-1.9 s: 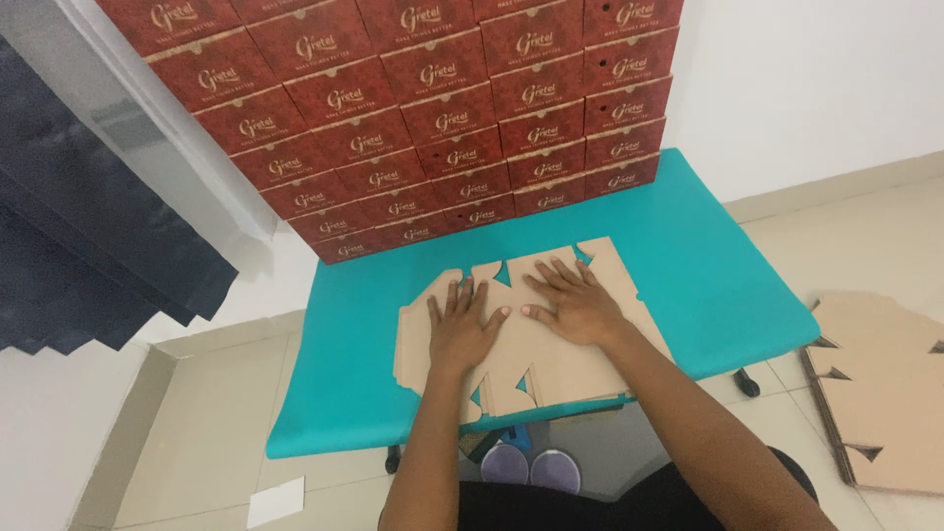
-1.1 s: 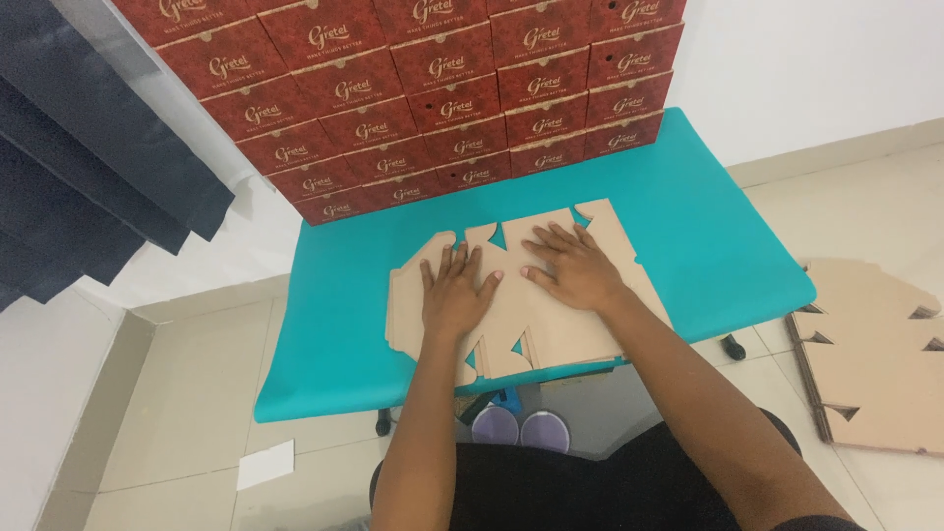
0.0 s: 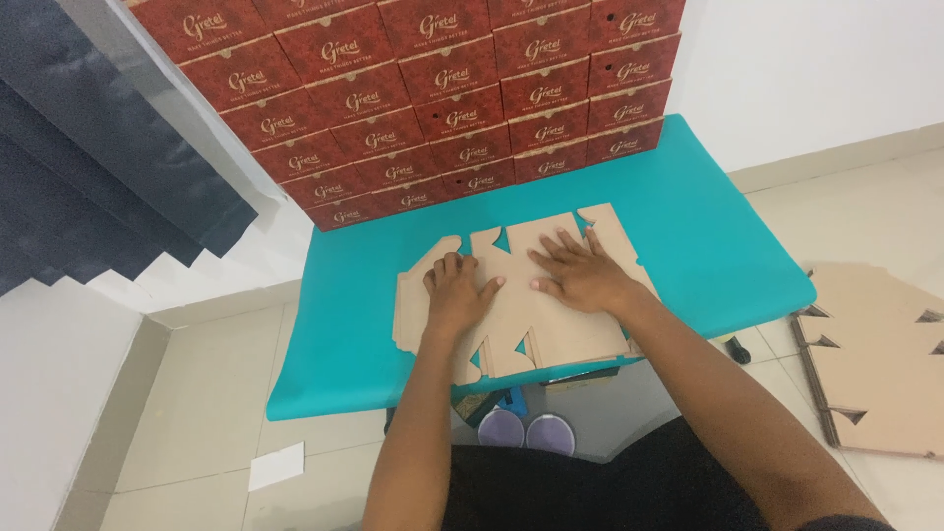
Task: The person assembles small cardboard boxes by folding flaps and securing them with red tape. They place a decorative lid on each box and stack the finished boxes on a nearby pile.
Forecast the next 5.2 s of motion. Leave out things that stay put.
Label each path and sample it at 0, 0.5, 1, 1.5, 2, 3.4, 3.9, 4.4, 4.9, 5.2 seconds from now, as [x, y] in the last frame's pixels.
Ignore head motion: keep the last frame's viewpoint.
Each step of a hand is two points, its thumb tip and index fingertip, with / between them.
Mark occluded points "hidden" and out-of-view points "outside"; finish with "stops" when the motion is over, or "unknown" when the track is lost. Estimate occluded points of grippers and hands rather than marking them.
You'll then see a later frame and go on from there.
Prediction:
red and tan folding cardboard box: [521, 294] [521, 294] [521, 294] [521, 294] [521, 294] [522, 296] [520, 289] [524, 280] stops
left hand: [498, 277]/[476, 264] [494, 401]/[473, 353] [476, 434]/[463, 416] [461, 427]/[446, 406] [467, 308]/[444, 280] [530, 379]/[529, 341] [487, 349]/[495, 340] [522, 310]/[520, 306] [525, 302]/[528, 303] [526, 303]/[524, 302]
right hand: [530, 280]/[529, 255] [600, 409]/[588, 366] [590, 404]/[601, 365] [612, 410]/[603, 385] [568, 315]/[562, 282] [555, 360]/[549, 330] [568, 301]/[565, 312] [549, 297]/[548, 313] [539, 285]/[535, 301] [564, 289]/[553, 290]

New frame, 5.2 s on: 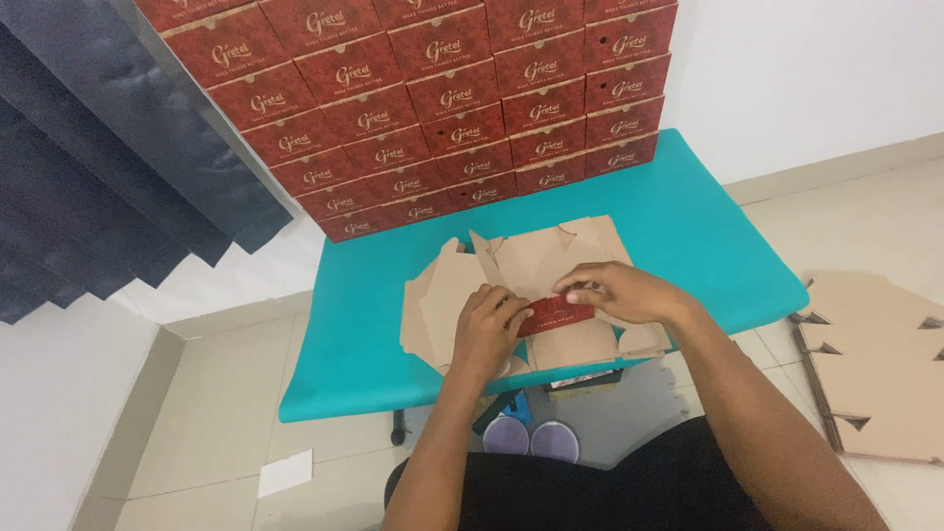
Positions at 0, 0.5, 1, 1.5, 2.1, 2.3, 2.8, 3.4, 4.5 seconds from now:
red and tan folding cardboard box: [524, 280] [528, 279] [532, 281] [535, 280] [535, 279] [535, 279] [531, 278] [530, 275] [554, 273]
left hand: [529, 307]/[527, 306] [535, 307]/[537, 289] [534, 302]/[542, 296] [540, 306]/[546, 299] [540, 305]/[545, 298] [540, 304]/[547, 298] [541, 305]/[545, 300] [540, 307]/[545, 300] [539, 318]/[555, 307]
right hand: [564, 292]/[554, 293] [593, 312]/[574, 272] [645, 353]/[621, 315] [646, 339]/[634, 310] [636, 342]/[623, 316] [641, 311]/[631, 312] [571, 284]/[569, 285] [571, 302]/[559, 305] [568, 297]/[563, 259]

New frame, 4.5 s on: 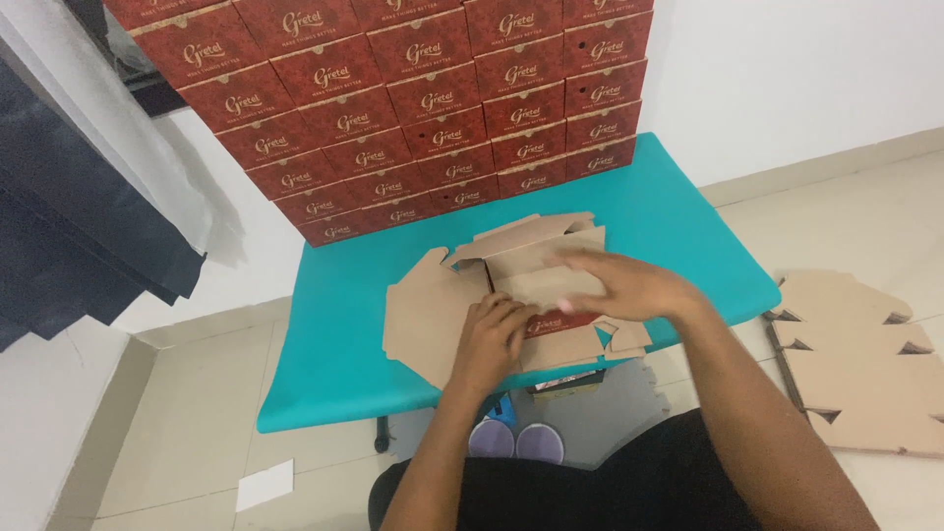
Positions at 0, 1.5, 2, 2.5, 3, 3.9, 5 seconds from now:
red and tan folding cardboard box: [537, 276] [523, 237] [511, 246] [508, 247] [519, 251] [501, 248] [487, 246]
left hand: [522, 321]/[538, 309] [490, 282]/[484, 253] [472, 275]/[471, 271] [481, 280]/[476, 277] [477, 279]/[477, 262] [484, 281]/[484, 272] [485, 280]/[480, 269]
right hand: [551, 299]/[545, 261] [528, 271]/[517, 267] [518, 265]/[511, 255] [520, 269]/[507, 261] [558, 276]/[527, 272] [521, 257]/[519, 244] [502, 283]/[493, 264]

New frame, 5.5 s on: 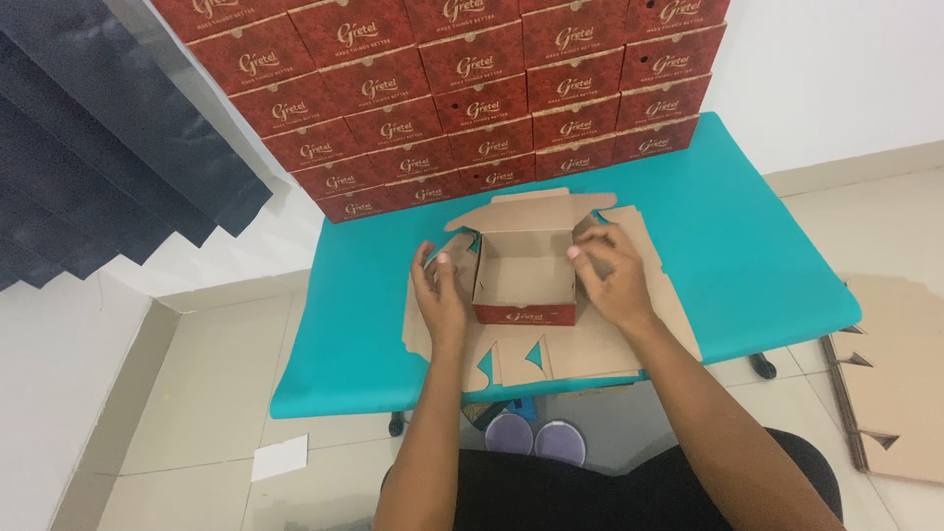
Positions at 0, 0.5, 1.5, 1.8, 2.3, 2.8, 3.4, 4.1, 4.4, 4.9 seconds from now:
left hand: [441, 256]/[423, 242] [450, 248]/[424, 234] [477, 265]/[477, 260] [488, 270]/[487, 264] [472, 261]/[489, 276] [462, 264]/[462, 230] [490, 269]/[484, 246] [502, 277]/[497, 267] [517, 284]/[499, 255] [511, 278]/[501, 264]
right hand: [570, 245]/[570, 253] [608, 214]/[609, 202] [574, 244]/[585, 228] [575, 242]/[576, 231] [583, 249]/[574, 240] [599, 232]/[586, 204] [581, 248]/[570, 228] [572, 259]/[567, 254] [554, 269]/[552, 240] [554, 260]/[556, 249]

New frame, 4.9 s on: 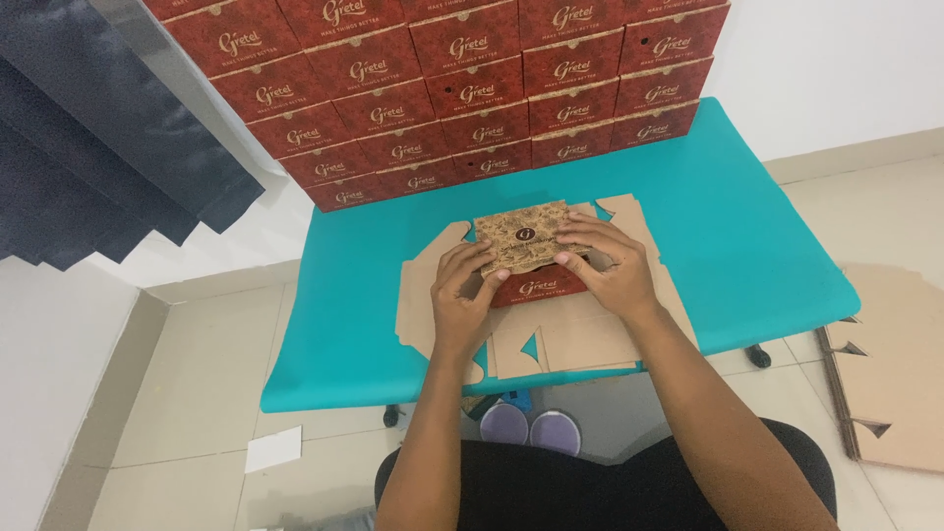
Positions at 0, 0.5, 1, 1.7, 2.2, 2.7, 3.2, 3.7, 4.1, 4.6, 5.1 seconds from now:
red and tan folding cardboard box: [529, 251] [528, 253] [528, 247] [527, 249] [527, 249] [525, 248] [516, 255] [522, 258] [518, 249] [504, 232] [500, 231]
left hand: [508, 269]/[497, 254] [503, 264]/[492, 254] [507, 272]/[509, 262] [497, 260]/[474, 228] [494, 258]/[472, 230] [484, 253]/[471, 225] [483, 252]/[467, 231] [485, 253]/[467, 222] [558, 305]/[559, 285] [487, 257]/[482, 236] [485, 252]/[477, 232]
right hand: [552, 250]/[554, 239] [552, 252]/[555, 240] [558, 251]/[551, 246] [568, 243]/[568, 204] [569, 243]/[569, 208] [567, 242]/[570, 206] [567, 240]/[569, 204] [553, 253]/[563, 202] [551, 257]/[566, 208] [559, 245]/[566, 212] [543, 254]/[535, 234]

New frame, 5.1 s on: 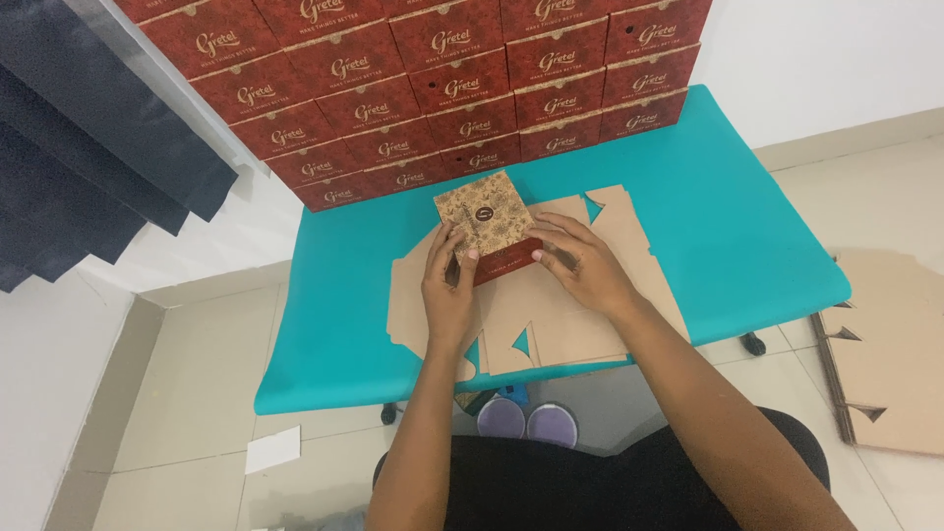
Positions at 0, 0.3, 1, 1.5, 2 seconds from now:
red and tan folding cardboard box: [488, 227] [493, 227] [516, 223] stops
left hand: [474, 248]/[465, 229] [473, 247]/[472, 234] [511, 274]/[487, 237] [511, 275]/[500, 252] [507, 270]/[504, 267]
right hand: [532, 249]/[523, 229] [534, 246]/[522, 232] [520, 262]/[520, 232] [517, 265]/[519, 250] [517, 266]/[516, 269]

